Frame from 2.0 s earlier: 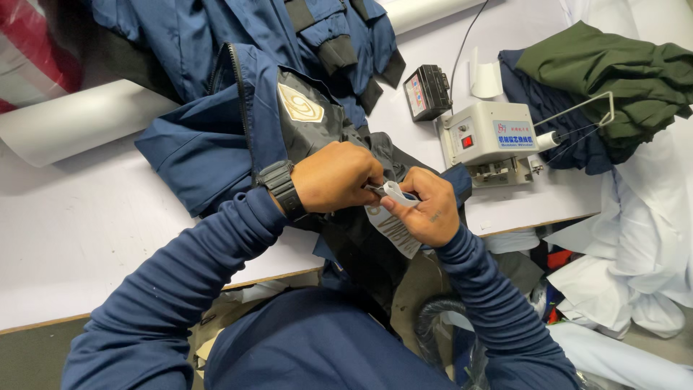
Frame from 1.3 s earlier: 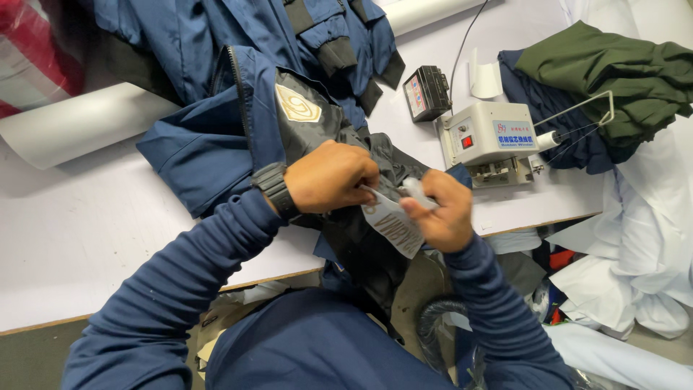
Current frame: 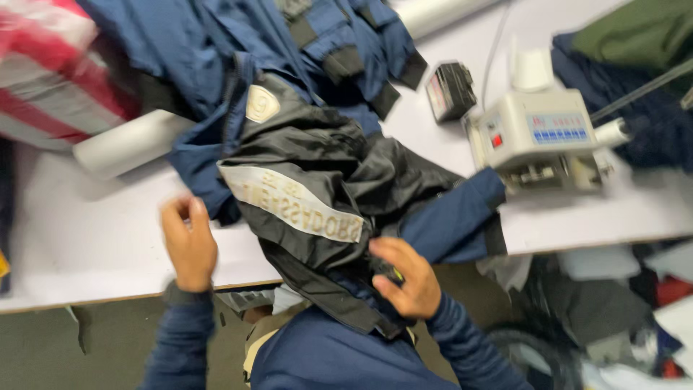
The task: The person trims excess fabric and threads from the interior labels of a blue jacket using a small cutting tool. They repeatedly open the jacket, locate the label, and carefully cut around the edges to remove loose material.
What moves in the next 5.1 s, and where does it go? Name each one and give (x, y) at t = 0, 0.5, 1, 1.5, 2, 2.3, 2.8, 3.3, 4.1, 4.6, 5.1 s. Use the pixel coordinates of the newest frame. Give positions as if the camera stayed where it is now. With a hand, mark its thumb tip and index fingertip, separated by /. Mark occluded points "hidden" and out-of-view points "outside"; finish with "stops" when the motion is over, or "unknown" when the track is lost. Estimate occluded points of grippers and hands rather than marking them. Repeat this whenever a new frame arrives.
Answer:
navy jacket with gold lettering: (325, 195) (334, 194) (346, 202) (311, 184) (283, 194) (284, 189) (282, 194) (279, 195) (287, 198) stops
small thread snips: (388, 270) (405, 311) (639, 182) (477, 156) (444, 240) (389, 257) (429, 214) (423, 225) (418, 241) (410, 232) (413, 234)
left hand: (196, 202)/(191, 200) (239, 215)/(250, 195) (118, 150)/(40, 114) (267, 187)/(224, 154) (219, 204)/(209, 190) (369, 197)/(359, 190) (354, 215)/(366, 217) (353, 224)/(365, 220) (366, 225)/(381, 222) (370, 228)/(382, 225) (374, 228)/(387, 227)
right hand: (380, 283)/(378, 250) (404, 329)/(381, 311) (612, 175)/(579, 177) (452, 157)/(464, 134) (410, 252)/(428, 215) (376, 259)/(376, 240) (408, 215)/(410, 201) (395, 231)/(398, 220) (404, 245)/(418, 230) (398, 236)/(414, 224) (396, 236)/(415, 224)

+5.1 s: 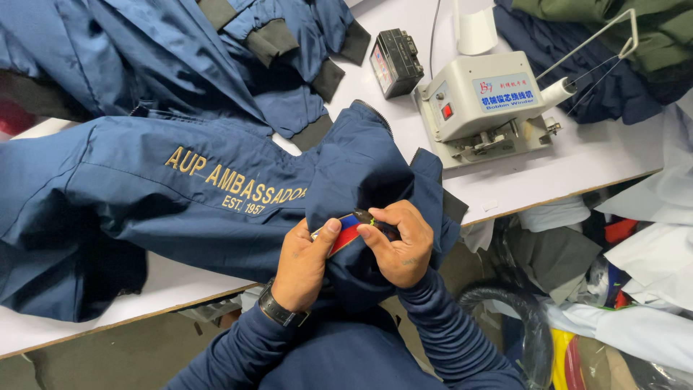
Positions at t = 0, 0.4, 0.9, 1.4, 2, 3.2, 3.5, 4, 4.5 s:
navy jacket with gold lettering: (233, 206) (232, 205) (229, 208) (226, 201) (220, 201) (250, 206) (255, 206) (257, 208) (302, 215)
small thread snips: (374, 221) (370, 213) (394, 209) (391, 219) (410, 197) (402, 194) (408, 201) (405, 205) hidden
left hand: (334, 221)/(348, 216) (333, 221)/(347, 215) (316, 201)/(338, 204) (306, 197)/(330, 199) (298, 197)/(328, 188) (247, 219)/(206, 166) (251, 229)/(204, 175) (252, 181)/(233, 145) (272, 238)/(296, 194)
right hand: (357, 226)/(375, 211) (367, 218)/(378, 207) (393, 213)/(396, 205) (379, 224)/(391, 205) (416, 202)/(400, 190) (383, 197)/(394, 177) (394, 201)/(401, 187) (394, 206)/(399, 195) (335, 216)/(331, 206)

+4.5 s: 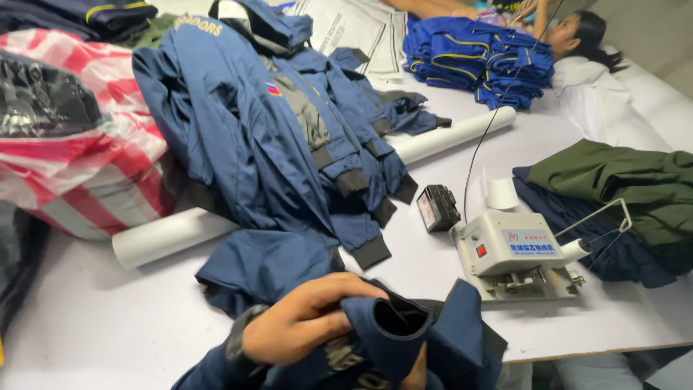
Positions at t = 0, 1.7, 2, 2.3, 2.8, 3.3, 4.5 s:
navy jacket with gold lettering: (346, 320) (369, 46) stops
navy jacket with gold lettering: (233, 125) (233, 125) (233, 125) (238, 130) (258, 174) (305, 271) (298, 275)
small thread snips: hidden hidden hidden (415, 328) (411, 285) (414, 316) (384, 309)
left hand: (341, 328)/(362, 295) (339, 95)/(318, 69) (295, 158)/(275, 132) (274, 173)/(267, 159) (316, 311)/(318, 288) (319, 249)/(315, 213) (355, 321)/(358, 290)

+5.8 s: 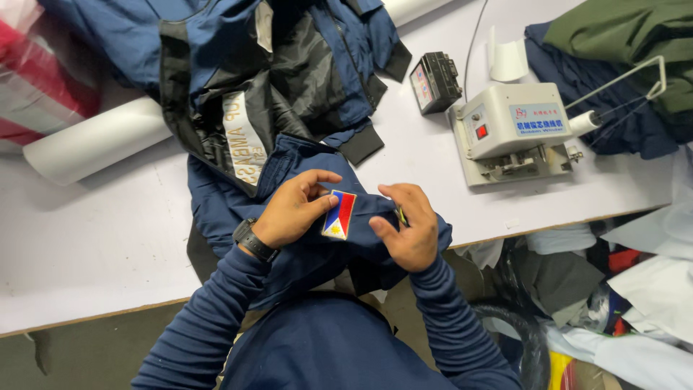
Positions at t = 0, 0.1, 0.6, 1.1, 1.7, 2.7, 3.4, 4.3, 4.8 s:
navy jacket with gold lettering: (281, 168) (283, 166) (296, 168) (299, 163) (291, 167) (293, 149) (286, 154) (281, 117) (255, 161)
small thread snips: (401, 217) (393, 221) (415, 204) (433, 174) (364, 175) (396, 187) (365, 180) (344, 95) (328, 261)
left hand: (334, 199)/(340, 182) (334, 198)/(341, 182) (300, 173)/(309, 157) (228, 205)/(221, 192) (280, 209)/(267, 184) (234, 167)/(222, 177) (301, 168)/(297, 142) (289, 179)/(269, 136) (209, 136)/(172, 112)
right hand: (369, 219)/(382, 189) (366, 226)/(378, 195) (402, 202)/(406, 182) (416, 168)/(408, 172) (352, 189)/(352, 166) (382, 189)/(382, 170) (355, 186)/(358, 170) (317, 131)/(320, 107) (308, 276)/(295, 254)

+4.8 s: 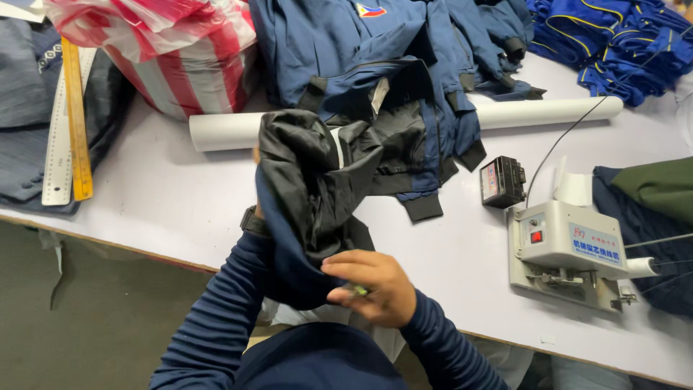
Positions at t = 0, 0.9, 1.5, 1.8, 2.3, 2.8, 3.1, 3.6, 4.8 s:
navy jacket with gold lettering: (336, 179) (339, 192) (346, 199) (359, 200) (353, 202) (354, 204) (352, 200) stops
small thread snips: (356, 289) (351, 216) (435, 231) (398, 216) (430, 233) (416, 248) (432, 247) (420, 240) (371, 245)
left hand: (307, 150)/(291, 124) (286, 209)/(285, 193) (282, 226)/(311, 231) (301, 254)/(330, 226) (298, 263)/(330, 230) (303, 260)/(333, 234) (294, 246)/(322, 236) (287, 240)/(312, 230) (310, 240)/(324, 226)
right hand: (334, 295)/(331, 270) (339, 218)/(342, 190) (411, 220)/(409, 205) (377, 224)/(374, 197) (397, 232)/(403, 205) (386, 248)/(389, 227) (409, 251)/(410, 214) (414, 246)/(410, 232) (367, 262)/(375, 238)

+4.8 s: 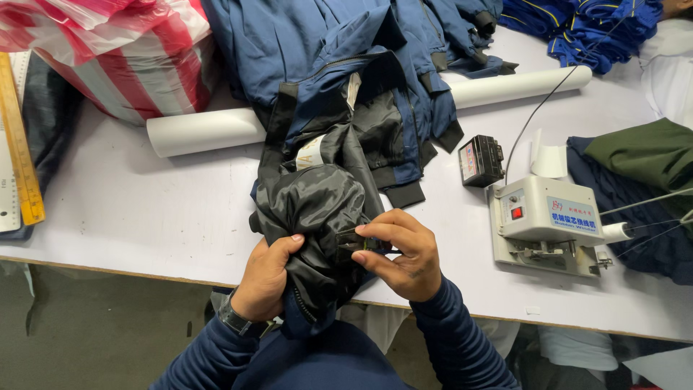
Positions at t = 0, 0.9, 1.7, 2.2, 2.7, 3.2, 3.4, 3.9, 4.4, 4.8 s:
navy jacket with gold lettering: (330, 190) (292, 200) (298, 205) (318, 180) (324, 185) (306, 191) (322, 200) (338, 205) (351, 207) (347, 203)
small thread snips: (357, 238) (456, 211) (401, 240) (474, 257) (415, 242) (452, 252) (468, 237) (375, 239) (421, 229) (321, 268)
left hand: (295, 238)/(308, 222) (181, 206)/(199, 202) (209, 220)/(221, 206) (271, 269)/(263, 257) (310, 235)/(301, 185) (248, 213)/(216, 189) (282, 251)/(265, 232) outside (267, 185)/(254, 168) (265, 186)/(242, 159)
right hand: (355, 256)/(361, 231) (459, 212)/(438, 199) (394, 243)/(398, 232) (469, 255)/(476, 246) (415, 242)/(414, 229) (445, 244)/(443, 236) (452, 227)/(445, 221) (368, 241)/(364, 225) (410, 221)/(404, 218) (324, 271)/(307, 245)

